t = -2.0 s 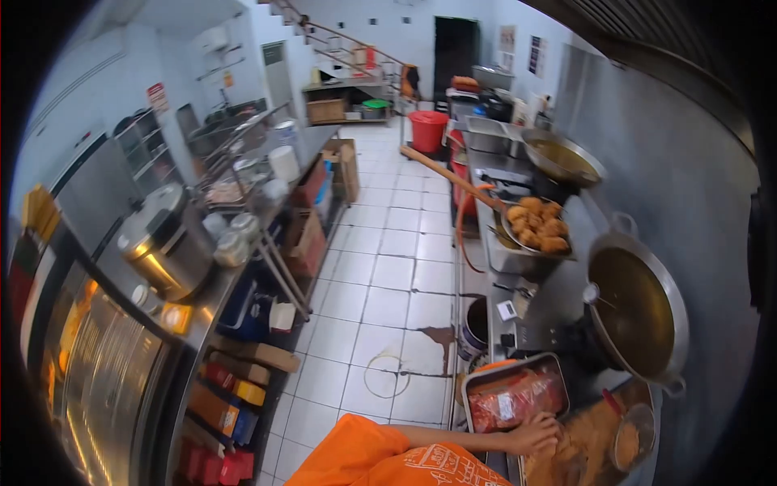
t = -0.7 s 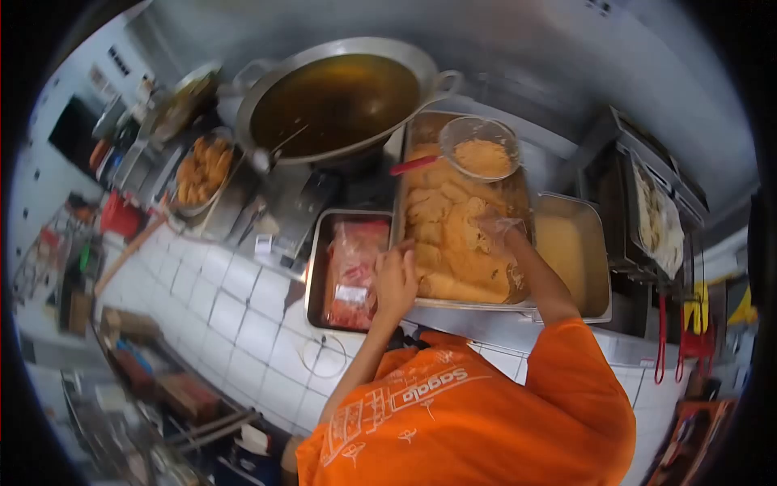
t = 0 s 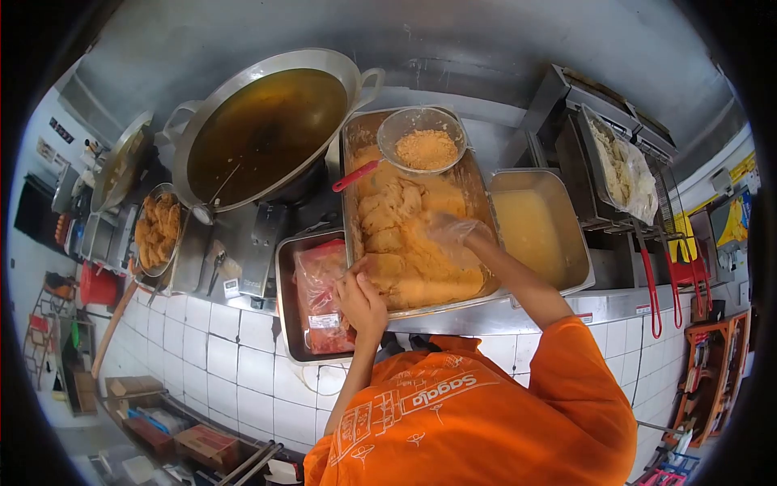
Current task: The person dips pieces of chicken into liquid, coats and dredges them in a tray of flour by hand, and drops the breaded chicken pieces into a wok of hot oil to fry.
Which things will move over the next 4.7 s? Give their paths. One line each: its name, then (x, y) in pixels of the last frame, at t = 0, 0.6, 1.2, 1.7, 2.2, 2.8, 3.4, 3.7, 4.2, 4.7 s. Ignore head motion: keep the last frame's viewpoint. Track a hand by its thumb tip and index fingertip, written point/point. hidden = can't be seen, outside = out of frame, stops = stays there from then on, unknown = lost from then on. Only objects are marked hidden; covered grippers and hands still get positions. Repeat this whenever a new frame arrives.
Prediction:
flour-coated chicken pieces: (407, 225) (397, 237) (391, 244) (393, 239) (382, 232) (404, 233) (382, 245) (386, 242) (404, 243) (406, 237)
left hand: (362, 276)/(364, 262) (358, 280)/(360, 267) (354, 281)/(358, 266) (354, 282)/(355, 267) (345, 292)/(349, 273) (344, 289)/(348, 274) (330, 294)/(336, 278) (335, 296)/(339, 280) (335, 292)/(340, 276) (339, 292)/(344, 275)
right hand: (424, 228)/(433, 229) (415, 274)/(409, 262) (420, 294)/(412, 287) (390, 267)/(395, 274) (375, 275)/(368, 278) (437, 257)/(436, 239) (363, 284)/(353, 285) (394, 288)/(388, 281) (410, 266)/(399, 254) (387, 312)/(381, 299)

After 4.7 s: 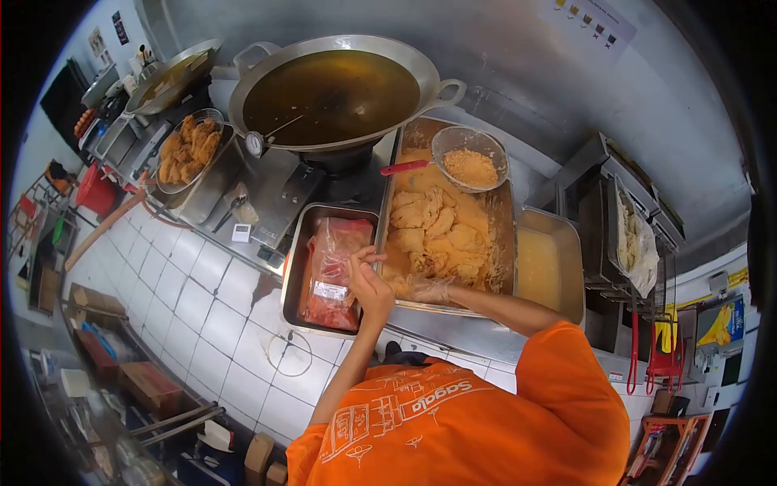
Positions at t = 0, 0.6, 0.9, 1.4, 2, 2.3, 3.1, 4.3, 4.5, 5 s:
left hand: (366, 262)/(373, 249) (370, 261)/(379, 250) (368, 261)/(378, 250) (371, 261)/(381, 250) (371, 261)/(381, 251) (373, 262)/(383, 252) (377, 263)/(387, 256) stops
right hand: (396, 300)/(391, 288) (416, 275)/(424, 258) (416, 278)/(419, 261) (449, 261)/(444, 248) (461, 300)/(451, 293) (478, 279)/(475, 265) (458, 272)/(451, 259) (452, 265)/(457, 255) (462, 256)/(468, 237) (440, 307)/(453, 302)

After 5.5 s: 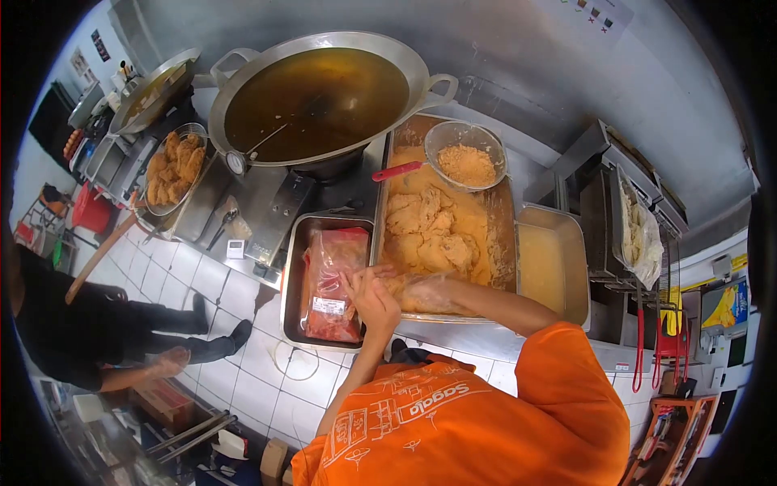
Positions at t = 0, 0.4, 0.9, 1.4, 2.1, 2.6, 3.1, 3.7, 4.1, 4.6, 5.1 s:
flour-coated chicken pieces: (435, 237) (434, 230) (428, 232) (431, 236) (426, 252) (414, 250) (421, 251) (440, 243) (440, 243) (430, 254) (443, 238)
right hand: (405, 300)/(393, 295) (450, 273)/(457, 243) (431, 279)/(429, 250) (440, 274)/(442, 247) (422, 292)/(416, 276) (414, 301)/(405, 280) (411, 291)/(398, 272) (470, 252)/(473, 238) (444, 240)/(459, 233) (430, 294)/(429, 276) (461, 253)/(466, 230)

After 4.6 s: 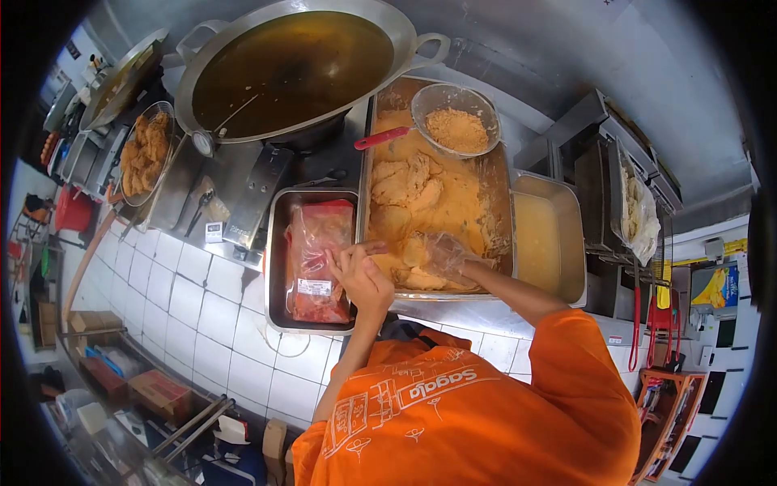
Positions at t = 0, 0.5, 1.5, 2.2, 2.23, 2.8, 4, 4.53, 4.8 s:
flour-coated chicken pieces: (420, 225) (433, 208) (426, 213) (425, 212) (424, 212) (421, 205) (435, 200) (429, 210) (426, 210)
right hand: (421, 268)/(420, 248) (453, 224)/(458, 199) (459, 236)/(454, 223) (453, 231)/(446, 207) (450, 231)/(442, 206) (437, 231)/(424, 210) (464, 206)/(470, 200) (413, 286)/(406, 267) (422, 284)/(415, 263)

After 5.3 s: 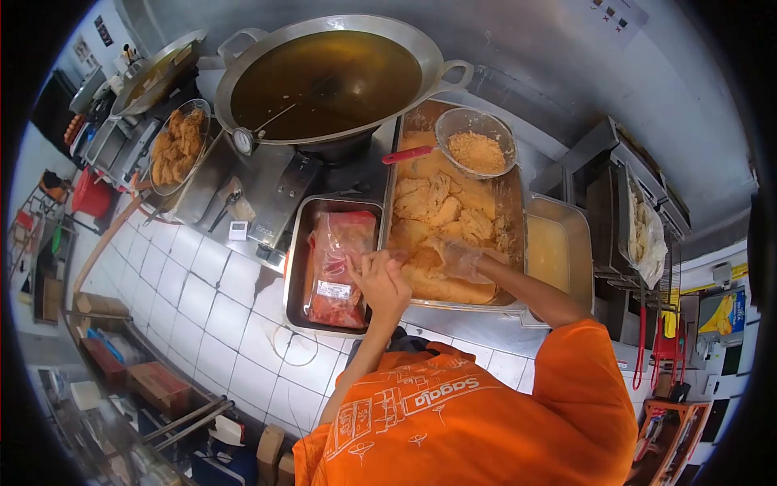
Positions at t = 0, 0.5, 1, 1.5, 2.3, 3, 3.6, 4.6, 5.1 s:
flour-coated chicken pieces: (439, 228) (445, 221) (447, 210) (440, 214) (447, 221) (438, 219) (439, 211) (435, 221) (430, 211)
left hand: (393, 260)/(398, 254) (390, 261)/(399, 254) (395, 256)/(402, 252) (397, 255)/(402, 251) (355, 245)/(385, 238) (356, 249)/(383, 246) (357, 248)/(383, 245) (384, 259)/(397, 256) (390, 258)/(401, 255)
right hand: (429, 279)/(421, 252) (398, 293)/(390, 274) (462, 236)/(465, 217) (452, 241)/(460, 223) (449, 287)/(465, 285) (406, 277)/(396, 262) (408, 282)/(393, 248) (415, 238)/(420, 222) (430, 219)/(441, 185)

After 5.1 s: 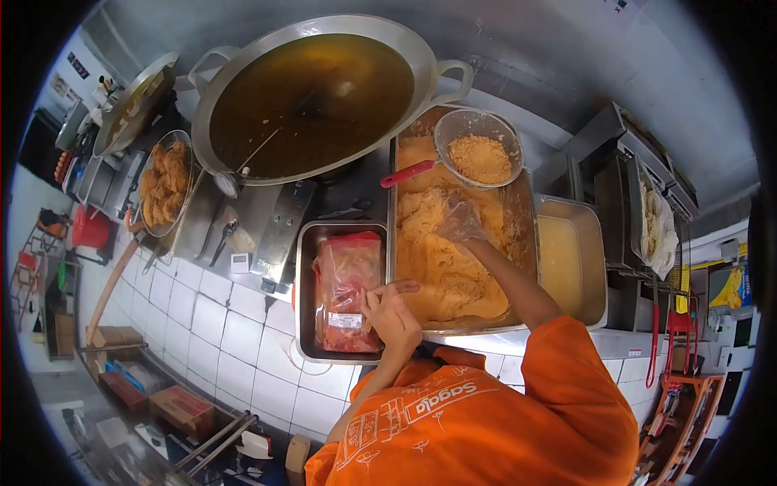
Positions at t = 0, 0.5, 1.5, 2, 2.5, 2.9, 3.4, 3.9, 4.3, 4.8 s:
flour-coated chicken pieces: (435, 221) (433, 229) (439, 284) (444, 296) (445, 274) (445, 278) (442, 280) (434, 278) (429, 280) (455, 255)
left hand: (399, 294)/(410, 285) (401, 294)/(409, 286) (401, 300)/(410, 290) (401, 302)/(410, 290) (386, 296)/(405, 285) (373, 296)/(394, 284) (362, 295)/(390, 283) stops
right hand: (436, 230)/(444, 192) (436, 203)/(442, 190) (409, 269)/(409, 256) (414, 300)/(417, 287) (477, 235)/(490, 224) (493, 302)/(499, 291) (462, 284)/(459, 291) (439, 276)/(418, 285) (445, 259)/(413, 277) (489, 243)/(489, 230)

